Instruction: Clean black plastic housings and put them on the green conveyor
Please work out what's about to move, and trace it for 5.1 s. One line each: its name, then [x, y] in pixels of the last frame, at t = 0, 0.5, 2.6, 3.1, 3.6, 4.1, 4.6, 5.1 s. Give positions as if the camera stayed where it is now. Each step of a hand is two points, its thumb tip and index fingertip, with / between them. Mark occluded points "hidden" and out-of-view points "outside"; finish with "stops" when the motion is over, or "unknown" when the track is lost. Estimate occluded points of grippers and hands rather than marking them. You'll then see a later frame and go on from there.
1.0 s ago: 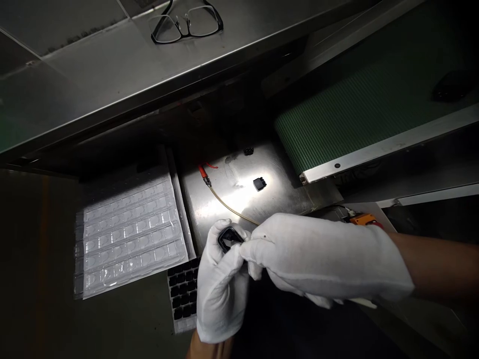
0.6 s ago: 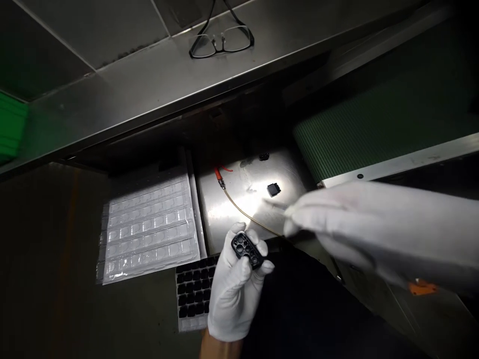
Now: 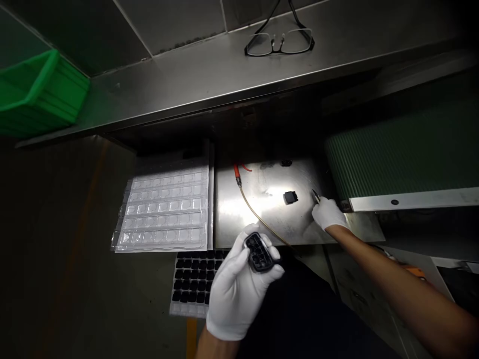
black plastic housing: [259, 252] [255, 264] [159, 157] [169, 156] [171, 155] [172, 154] stops
black plastic housing: [290, 197] [290, 197] [290, 197] [290, 197] [290, 197] [284, 195] [265, 202] [234, 234]
metal tweezers: [317, 197] [303, 201] [303, 201] [303, 201] [303, 201] [303, 201] [303, 201] hidden
left hand: [249, 248]/[257, 229] [242, 248]/[263, 237] [165, 153]/[164, 153] [174, 153]/[173, 152] [180, 156]/[176, 155] [178, 152]/[177, 157] [246, 191]/[257, 195] [199, 217]/[245, 218]
right hand: [319, 206]/[319, 203] [297, 213]/[297, 199] unknown

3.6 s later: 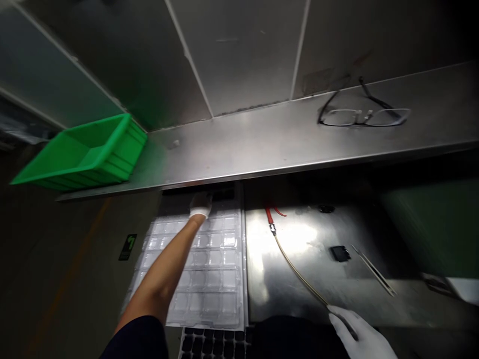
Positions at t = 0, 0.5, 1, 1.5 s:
black plastic housing: [340, 253] [329, 247] [329, 269] [331, 348]
left hand: [210, 197]/[205, 196] [211, 196]/[211, 201] [324, 267]/[326, 265] [302, 335]/[367, 337]

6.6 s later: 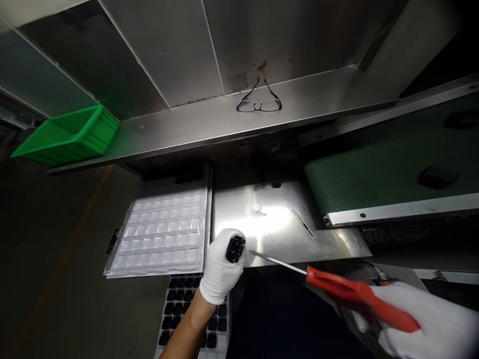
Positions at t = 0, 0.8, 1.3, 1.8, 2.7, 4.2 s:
black plastic housing: [235, 249] [209, 243] [213, 236] [251, 232] [280, 249] [303, 333]
left hand: [243, 243]/[246, 241] [201, 231]/[211, 234] [210, 223]/[224, 224] unknown

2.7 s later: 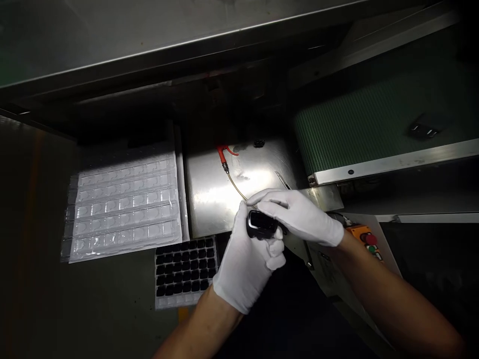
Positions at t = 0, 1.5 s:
black plastic housing: [262, 224] [282, 292]
left hand: [249, 203]/[279, 217] [303, 305]/[289, 278]
right hand: [256, 204]/[251, 218] [302, 314]/[295, 293]

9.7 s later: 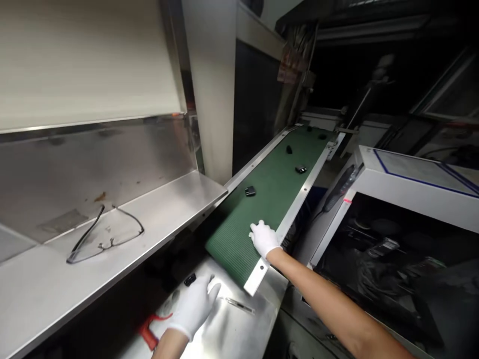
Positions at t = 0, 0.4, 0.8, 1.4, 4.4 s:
black plastic housing: hidden [347, 255] [408, 279] [461, 288] [394, 283]
left hand: [218, 284]/[216, 282] [318, 228]/[312, 236] [420, 296]/[417, 279] outside/[460, 286] [399, 272]/[419, 294]
right hand: [252, 234]/[253, 229] [342, 249]/[341, 245] [414, 271]/[401, 268] [457, 287]/[448, 283] [399, 291]/[386, 272]

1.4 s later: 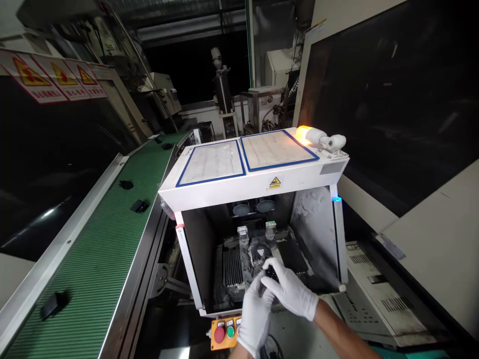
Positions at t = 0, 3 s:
black plastic housing: [270, 274] [213, 345]
left hand: [275, 285]/[273, 268] [215, 322]/[232, 340]
right hand: [268, 277]/[266, 272] [220, 350]/[205, 334]

